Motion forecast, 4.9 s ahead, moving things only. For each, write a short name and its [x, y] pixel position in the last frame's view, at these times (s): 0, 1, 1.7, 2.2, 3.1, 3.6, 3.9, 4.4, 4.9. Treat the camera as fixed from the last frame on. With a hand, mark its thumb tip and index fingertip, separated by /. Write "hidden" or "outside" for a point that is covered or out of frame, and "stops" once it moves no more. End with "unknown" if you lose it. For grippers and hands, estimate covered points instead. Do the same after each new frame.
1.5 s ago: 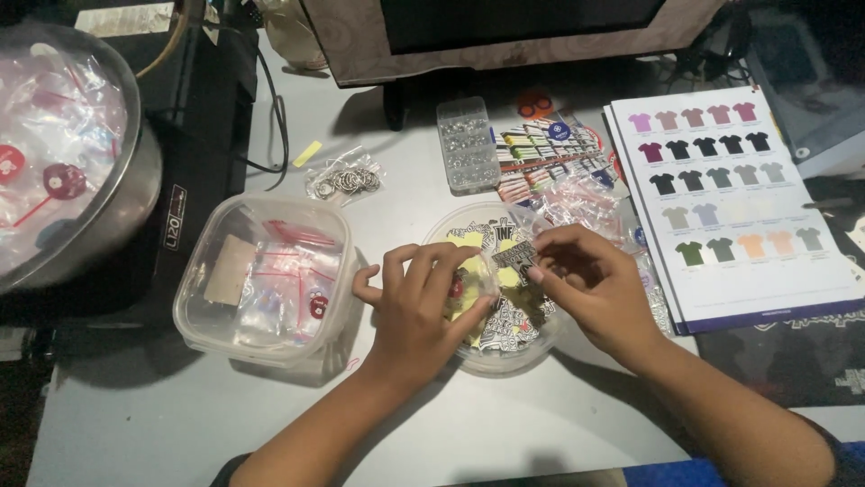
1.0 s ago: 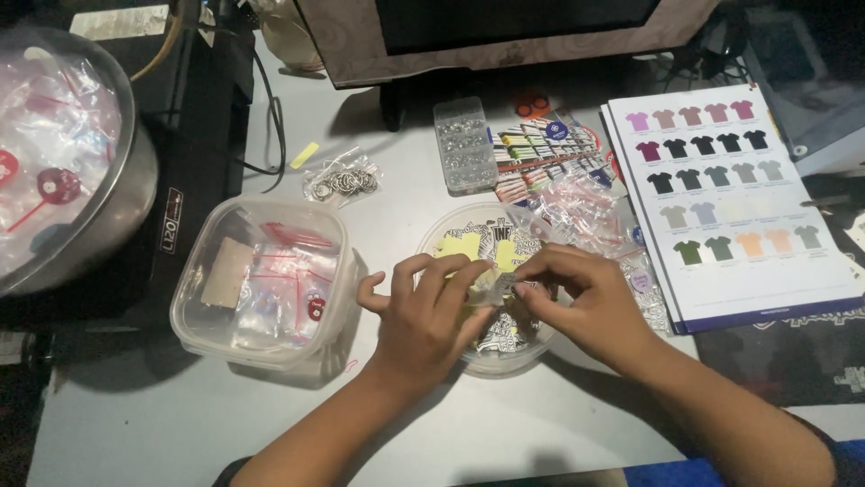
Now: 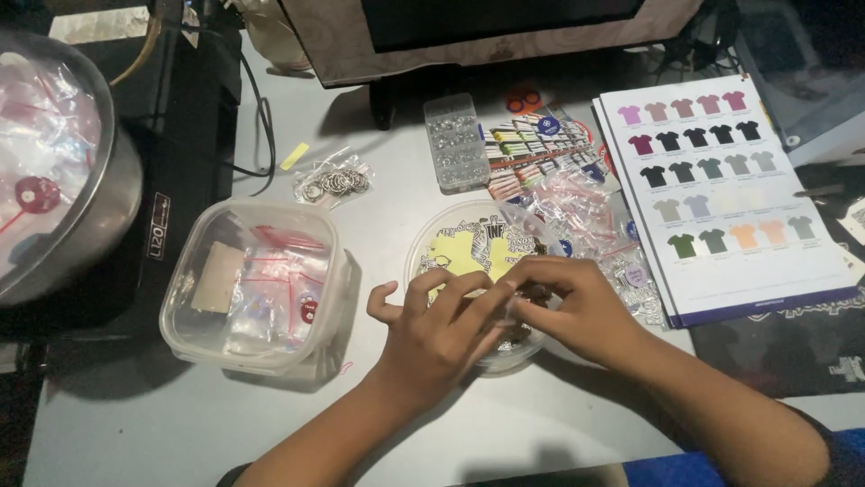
small clear zip bag with red badge: [497, 314] [487, 302] [473, 297] [484, 297] [485, 297] [492, 298] [486, 298] [494, 314] [449, 285]
left hand: [501, 312]/[504, 285] [483, 304]/[467, 282] [459, 282]/[458, 277] [471, 292]/[466, 279] [467, 287]/[461, 279] [474, 294]/[468, 285] [504, 322]/[479, 261] [504, 310]/[492, 287] [479, 299]/[451, 243]
right hand: [513, 303]/[499, 300] [503, 296]/[503, 279] [502, 307]/[486, 272] [512, 296]/[506, 288] [506, 293]/[503, 286] [511, 287]/[511, 284] [509, 295]/[511, 288] [501, 307]/[503, 299] [488, 309]/[494, 284]

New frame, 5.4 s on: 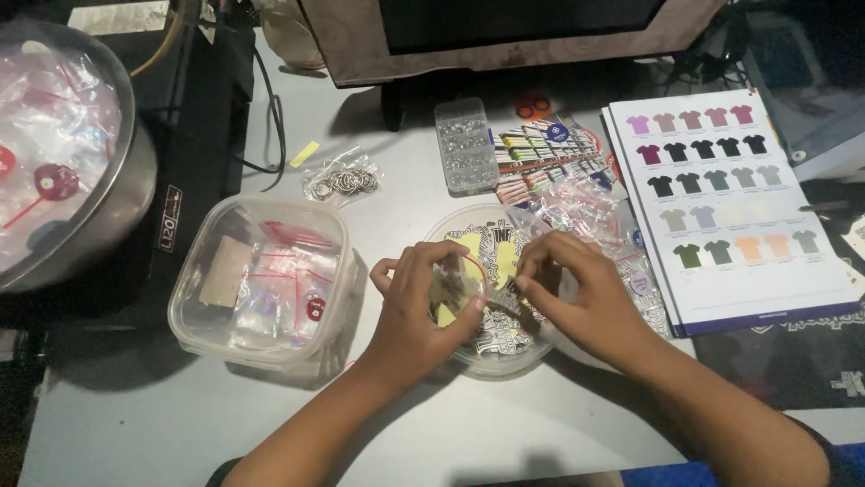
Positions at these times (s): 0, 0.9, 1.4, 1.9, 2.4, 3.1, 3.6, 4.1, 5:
small clear zip bag with red badge: [457, 284] [474, 296] [486, 309] [489, 311] [493, 316] [498, 320] [499, 320] [503, 318] [500, 310]
left hand: [479, 302]/[463, 253] [493, 309]/[491, 260] [505, 323]/[502, 269] [507, 316]/[501, 271] [512, 319]/[503, 275] [522, 327]/[508, 281] [520, 320]/[505, 282] [526, 328]/[509, 287] [493, 301]/[493, 293]
right hand: [517, 286]/[525, 279] [528, 278]/[534, 267] [517, 282]/[525, 261] [510, 294]/[520, 260] [514, 298]/[520, 251] [508, 305]/[509, 296] [511, 311]/[516, 305] [515, 315]/[527, 311] [508, 318]/[509, 294]

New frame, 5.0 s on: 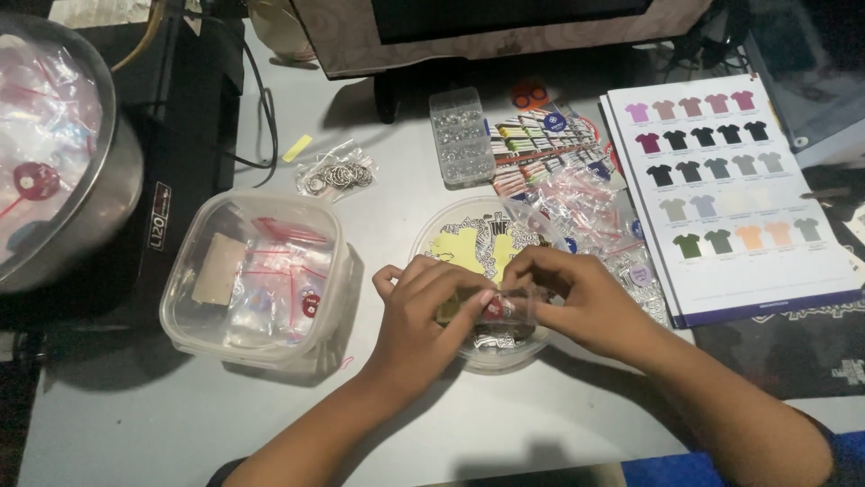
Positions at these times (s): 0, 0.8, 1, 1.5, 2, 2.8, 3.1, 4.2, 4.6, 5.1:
small clear zip bag with red badge: [497, 306] [491, 298] [487, 296] [486, 298] [487, 296] [492, 297] [501, 287] [510, 287] [504, 299] [508, 299]
left hand: [490, 297]/[490, 288] [486, 298]/[483, 269] [480, 289]/[476, 265] [482, 289]/[470, 264] [474, 287]/[465, 263] [481, 292]/[471, 265] [484, 293]/[476, 263] [481, 294]/[470, 276] stops
right hand: [506, 314]/[507, 289] [513, 297]/[507, 287] [513, 298]/[509, 287] [508, 304]/[506, 292] [510, 298]/[508, 287] [507, 299]/[497, 277] [515, 288]/[510, 274] [521, 285]/[515, 268] [513, 297]/[514, 280] [520, 301]/[514, 287]

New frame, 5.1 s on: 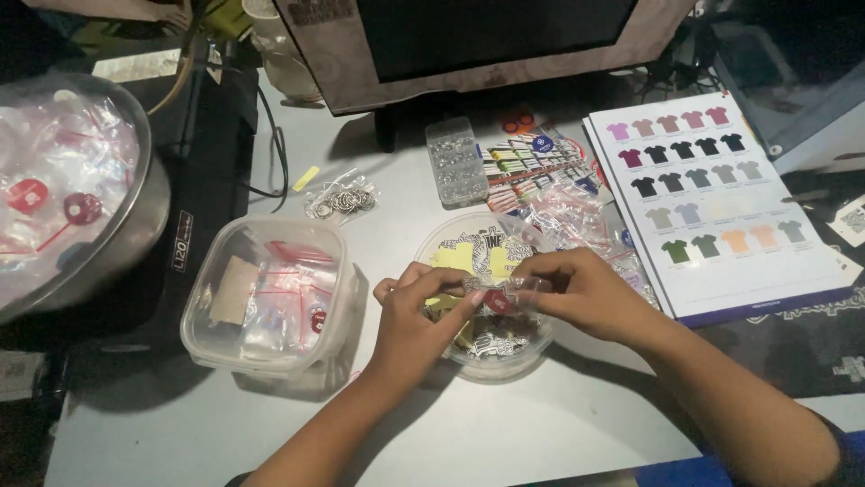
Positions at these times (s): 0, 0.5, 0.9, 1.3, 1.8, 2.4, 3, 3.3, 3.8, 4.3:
small clear zip bag with red badge: [497, 298] [500, 289] [506, 283] [489, 340] [480, 339] [491, 352] [582, 302] [582, 302] hidden hidden
small clear zip bag with maroon badge: [289, 317] [289, 317] [289, 317] [289, 317] [289, 317] [289, 317] [289, 317] [289, 317] [304, 319] [300, 286]
left hand: [479, 301]/[468, 283] [479, 296]/[465, 283] [486, 311]/[450, 253] [482, 311]/[478, 305] [474, 307]/[473, 298] [481, 318]/[479, 312] [465, 341]/[459, 316] [407, 346]/[398, 346] [321, 318]/[306, 296] [279, 285]/[294, 268]
right hand: [512, 304]/[507, 292] [514, 271]/[513, 260] [527, 267]/[520, 260] [508, 308]/[510, 297] [510, 307]/[504, 293] [497, 316]/[501, 312] [600, 221]/[596, 198] [593, 230]/[610, 194] [520, 335]/[533, 315] [524, 313]/[536, 298]

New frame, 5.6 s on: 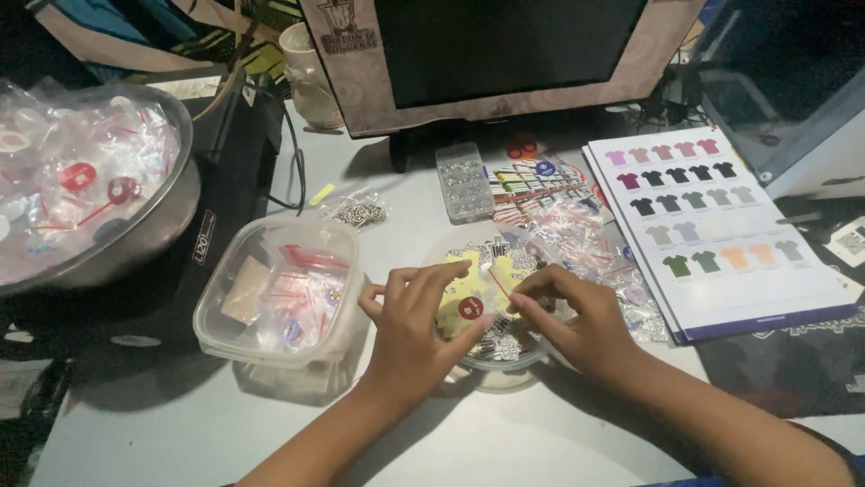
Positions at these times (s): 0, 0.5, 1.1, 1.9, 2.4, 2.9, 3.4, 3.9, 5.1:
black-and-white sticker with yellow backing: hidden hidden hidden hidden [523, 283] [505, 295] [507, 283] [517, 291] [513, 304]
left hand: [492, 320]/[469, 275] [497, 328]/[477, 279] [488, 319]/[486, 288] [474, 314]/[478, 280] [473, 315]/[477, 281] [473, 315]/[475, 281] [472, 314]/[474, 279] [473, 313]/[473, 279] [480, 308]/[483, 280]
right hand: [514, 310]/[515, 297] [493, 349]/[497, 314] [509, 324]/[495, 305] [518, 302]/[520, 281] [525, 277]/[528, 268] [511, 296]/[518, 287] [520, 280]/[523, 272] [536, 274]/[528, 269] [517, 300]/[511, 288]

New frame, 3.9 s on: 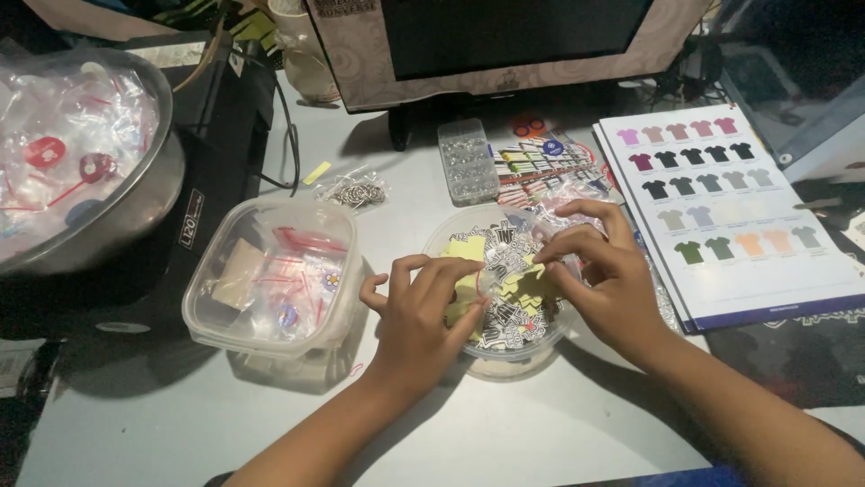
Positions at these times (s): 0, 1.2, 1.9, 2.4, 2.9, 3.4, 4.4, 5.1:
small clear zip bag with maroon badge: [473, 291] [479, 297] [502, 311] [503, 322] [508, 329] [510, 340] [516, 334] [518, 326]
black-and-white sticker with yellow backing: [527, 280] [522, 293] [530, 293] [532, 296] [534, 296] [542, 303] [542, 304] hidden
left hand: [479, 302]/[480, 267] [487, 297]/[492, 269] [513, 329]/[510, 281] [530, 340]/[516, 295] [531, 341]/[517, 296] [538, 350]/[519, 311] [534, 342]/[525, 300] [507, 321]/[511, 304]
right hand: [548, 262]/[540, 257] [526, 290]/[520, 276] [522, 298]/[517, 273] [518, 304]/[511, 284] [515, 308]/[519, 272] [522, 321]/[516, 260] [515, 317]/[516, 319] [520, 328]/[520, 321]

